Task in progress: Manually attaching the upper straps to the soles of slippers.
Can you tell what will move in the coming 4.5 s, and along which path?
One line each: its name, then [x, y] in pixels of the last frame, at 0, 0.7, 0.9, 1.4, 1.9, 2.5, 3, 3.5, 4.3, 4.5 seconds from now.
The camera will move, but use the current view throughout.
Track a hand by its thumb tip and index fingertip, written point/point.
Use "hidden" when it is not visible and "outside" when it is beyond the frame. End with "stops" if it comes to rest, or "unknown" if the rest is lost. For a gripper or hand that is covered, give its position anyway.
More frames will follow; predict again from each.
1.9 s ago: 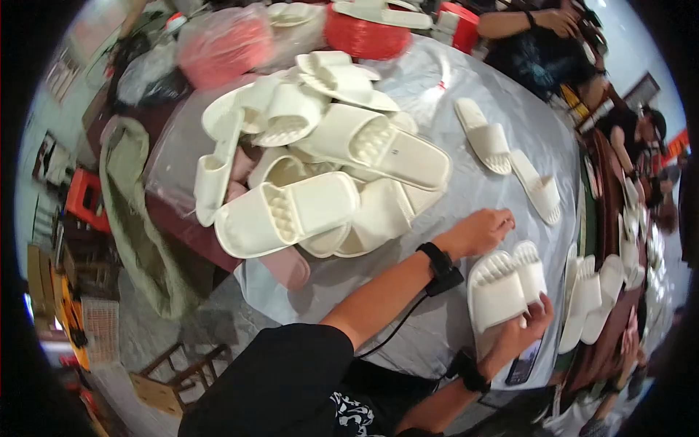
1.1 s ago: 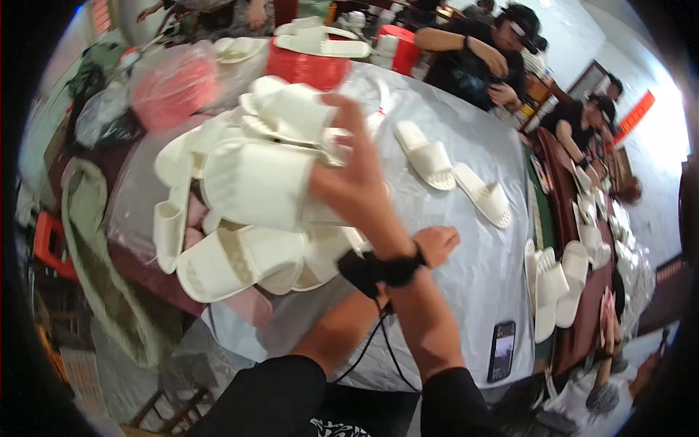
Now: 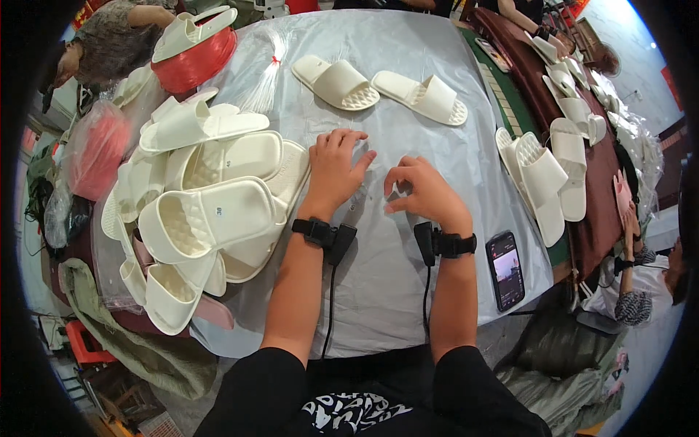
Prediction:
white slipper: [542, 186] [542, 186] [542, 186] [542, 186] [545, 179] [518, 163] [445, 142] [423, 180] [410, 188] [412, 183]
white slipper: [569, 167] [569, 167] [569, 167] [569, 167] [569, 167] [569, 167] [569, 167] [569, 167] [463, 121] [448, 141]
thin white plastic tie: hidden hidden hidden [506, 140] [541, 145] [503, 160] [463, 149] [470, 179] [461, 132] [459, 147]
left hand: [367, 155]/[361, 139] [368, 160]/[362, 137] [362, 157]/[363, 139] [353, 153]/[357, 136] [354, 155]/[356, 136] [356, 151]/[357, 138] [357, 142]/[354, 127] [387, 174]/[386, 136] [380, 191]/[381, 148] [381, 190]/[378, 148]
right hand: [388, 208]/[391, 190] [425, 153]/[425, 148] [455, 142]/[456, 132] [508, 152]/[520, 136] [528, 155]/[533, 156] [500, 154]/[505, 141] [460, 150]/[467, 139] [437, 187]/[427, 180] [464, 132]/[451, 136] [462, 138]/[452, 149]

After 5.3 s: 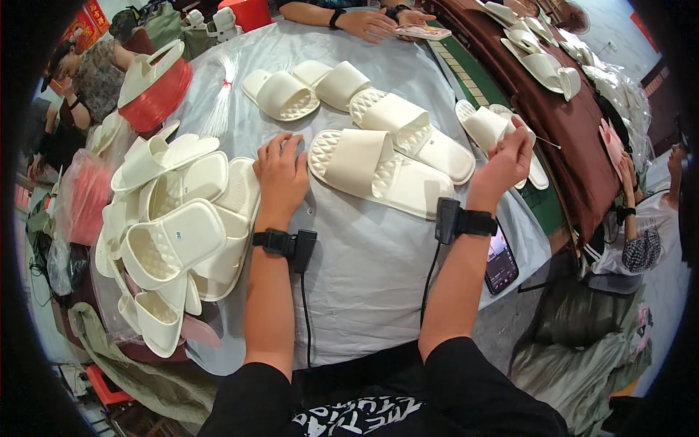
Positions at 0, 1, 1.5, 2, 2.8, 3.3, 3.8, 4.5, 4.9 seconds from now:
white slipper: [379, 174] [375, 191] [380, 198] [371, 199] [374, 201] [374, 201] [374, 201] [384, 195] [383, 177]
white slipper: [411, 133] [392, 137] [389, 141] [390, 141] [385, 141] [383, 125] stops
thin white plastic tie: [541, 138] [397, 143] [432, 144] [395, 149] [385, 148] [395, 137] [403, 145] [436, 129] [398, 144]
left hand: [303, 156]/[300, 138] [353, 165]/[344, 134] [324, 153]/[327, 134] [330, 160]/[338, 154] [331, 155]/[336, 143] [297, 135]/[303, 134] [284, 137]/[292, 131] [360, 219]/[358, 159] [328, 164]/[323, 161]
right hand: [520, 128]/[511, 118] [386, 143]/[390, 147] [432, 139]/[435, 144] [393, 152]/[391, 148] [384, 155]/[377, 145] [398, 140]/[402, 145] [417, 155]/[403, 146] [456, 131]/[439, 122] [410, 134]/[403, 133]

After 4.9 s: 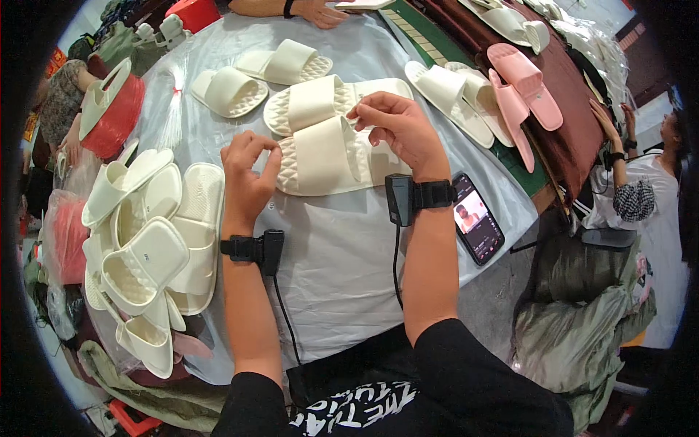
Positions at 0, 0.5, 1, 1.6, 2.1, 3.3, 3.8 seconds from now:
thin white plastic tie: [352, 119] [345, 129] [348, 130] [347, 129] [305, 114] [282, 138] [284, 138]
left hand: [281, 154]/[277, 151] [299, 166]/[297, 153] [298, 171]/[300, 156] [297, 158]/[297, 149] [277, 135]/[278, 131] [279, 137]/[262, 103] [285, 140]/[267, 103]
right hand: [362, 106]/[356, 107] [342, 129]/[343, 122] [340, 137]/[344, 128] [342, 134]/[343, 126] [334, 97]/[337, 90] [295, 144]/[297, 140] [296, 143]/[297, 138]

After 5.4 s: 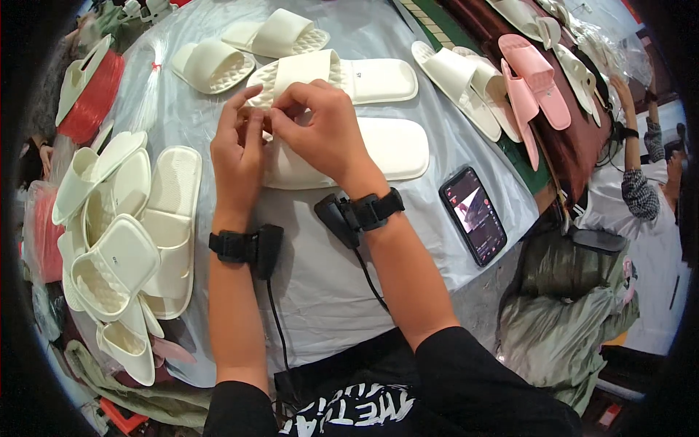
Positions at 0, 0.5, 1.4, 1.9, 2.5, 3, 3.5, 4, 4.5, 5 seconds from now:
left hand: [259, 112]/[257, 87] [260, 109]/[264, 109] [257, 113]/[260, 110] [249, 119]/[253, 114] [254, 115]/[261, 110] stops

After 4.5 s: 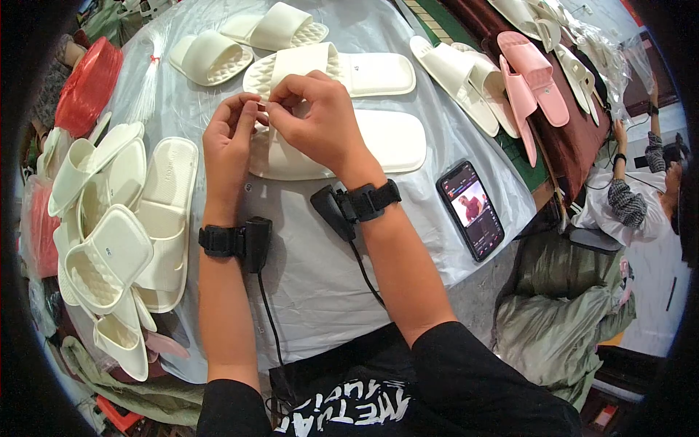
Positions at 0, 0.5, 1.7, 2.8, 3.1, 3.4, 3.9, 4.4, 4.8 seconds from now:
left hand: [253, 103]/[258, 98] [252, 103]/[258, 98] [253, 104]/[256, 97] [253, 103]/[258, 100] [253, 104]/[257, 102] [250, 103]/[255, 102] [257, 118]/[252, 88] [265, 139]/[283, 95] [270, 135]/[284, 109]
right hand: [270, 107]/[276, 105] [270, 107]/[276, 104] [271, 105]/[274, 102] [272, 105]/[276, 103] [269, 105]/[273, 102] [269, 103]/[272, 101] [311, 57]/[315, 60] [413, 51]/[406, 52] [445, 67]/[438, 65]

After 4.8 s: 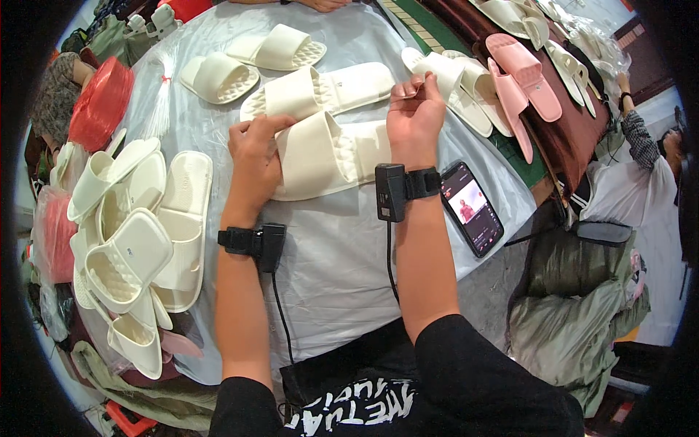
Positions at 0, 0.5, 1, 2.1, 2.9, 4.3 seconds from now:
white slipper: [341, 155] [315, 128] [78, 118] [104, 213] stops
white slipper: [317, 94] [270, 75] hidden [72, 244] stops
pink slipper: [524, 75] [524, 75] [524, 75] [524, 75] [524, 75] [486, 57]
pink slipper: [510, 105] [510, 105] [510, 105] [510, 105] [510, 105] [453, 126]
left hand: [277, 148]/[288, 125] [249, 141]/[260, 114] [50, 216]/[41, 199] [95, 293]/[90, 288] [254, 187]/[253, 186] [253, 184]/[269, 191]
right hand: [434, 75]/[428, 73] [443, 72]/[436, 68] [401, 63]/[392, 59] [348, 60]/[341, 62] [259, 163]/[263, 165] [517, 107]/[518, 91]

